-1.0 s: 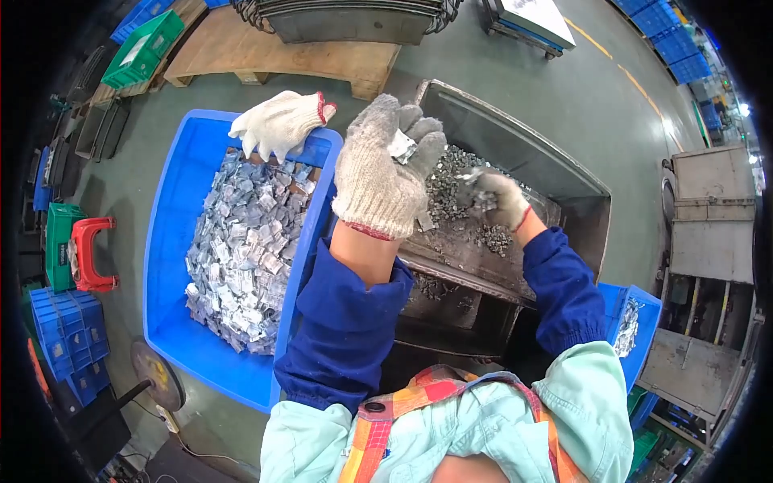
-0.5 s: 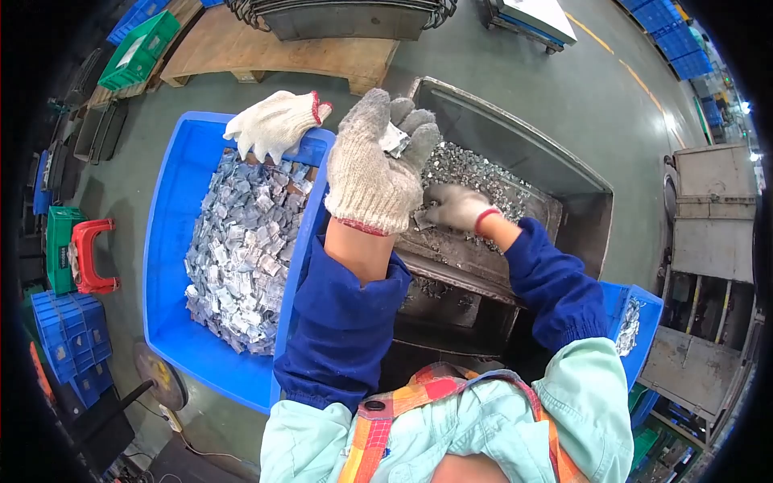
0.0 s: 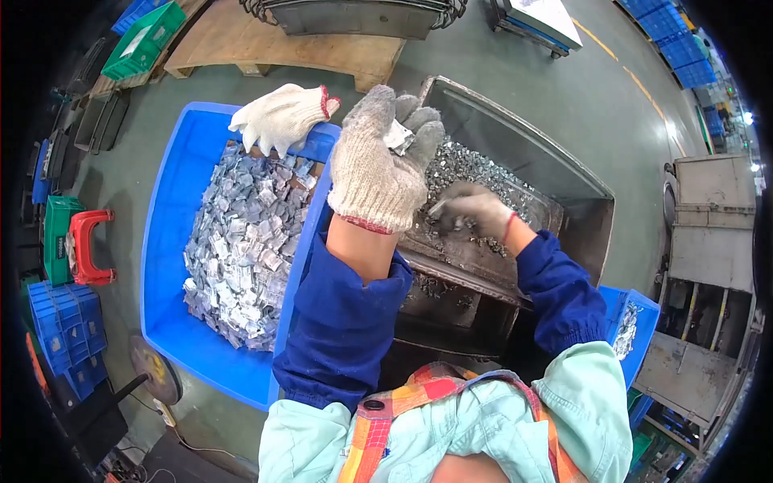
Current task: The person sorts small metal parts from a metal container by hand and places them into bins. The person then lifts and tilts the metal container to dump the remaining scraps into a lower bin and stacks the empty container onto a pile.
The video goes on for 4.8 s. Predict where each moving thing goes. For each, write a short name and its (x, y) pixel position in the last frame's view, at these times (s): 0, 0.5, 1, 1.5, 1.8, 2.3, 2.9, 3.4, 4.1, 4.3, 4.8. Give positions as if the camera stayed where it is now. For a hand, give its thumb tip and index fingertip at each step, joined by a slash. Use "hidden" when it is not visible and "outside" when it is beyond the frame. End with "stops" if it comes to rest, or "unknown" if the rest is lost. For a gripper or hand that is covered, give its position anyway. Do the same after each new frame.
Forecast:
handful of flat silver metal parts: (399, 138) (405, 136) (405, 139) (412, 138) (415, 140) (413, 139) (413, 144) (425, 184) hidden hidden hidden
handful of shiny metal pieces: (440, 210) (455, 206) (473, 202) (494, 197) (532, 212) hidden hidden hidden (584, 336) (626, 369) hidden
left hand: (378, 94)/(390, 97) (386, 94)/(397, 95) (387, 97)/(397, 98) (394, 95)/(407, 99) (398, 95)/(407, 97) (397, 98)/(406, 98) (400, 100)/(419, 99) (414, 134)/(420, 136) (420, 191)/(423, 205) (256, 184)/(268, 169) (290, 249)/(243, 235)
right hand: (451, 209)/(443, 204) (433, 217)/(418, 206) (410, 210)/(410, 205) (517, 167)/(476, 169) (568, 185)/(532, 183) (506, 220)/(511, 216) (501, 213)/(502, 213) (507, 214)/(512, 204) (604, 326)/(604, 297) (644, 366)/(647, 352) (632, 378)/(640, 377)

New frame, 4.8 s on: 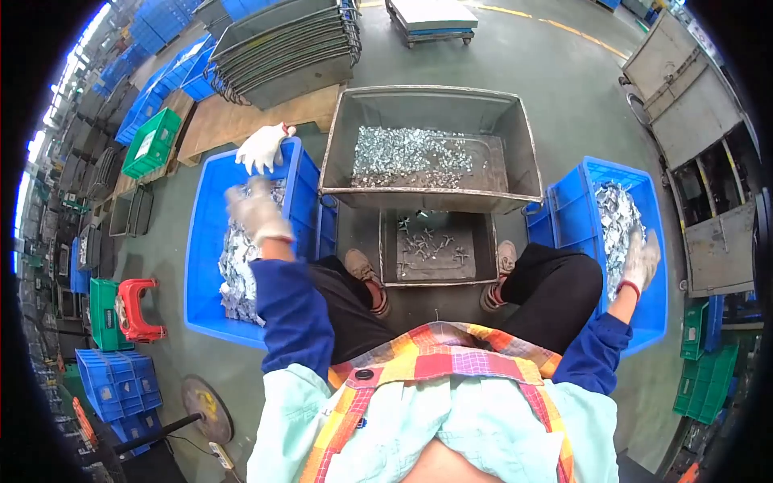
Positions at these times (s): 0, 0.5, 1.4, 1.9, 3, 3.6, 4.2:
gray metal container: (430, 151) (430, 151) (444, 164) (505, 166) (489, 179) (479, 131) (473, 96)
left hand: (264, 179)/(244, 189) (398, 180)/(402, 189) (395, 193)/(396, 191) (457, 214)/(463, 215) (512, 203)/(530, 207) (475, 203)/(491, 199) (439, 165)/(473, 195)
right hand: (632, 225)/(649, 227) (523, 193)/(522, 186) (578, 198)/(559, 191) (531, 306)/(508, 251) (403, 366)/(413, 345) (533, 307)/(500, 233) (557, 26)/(533, 29)

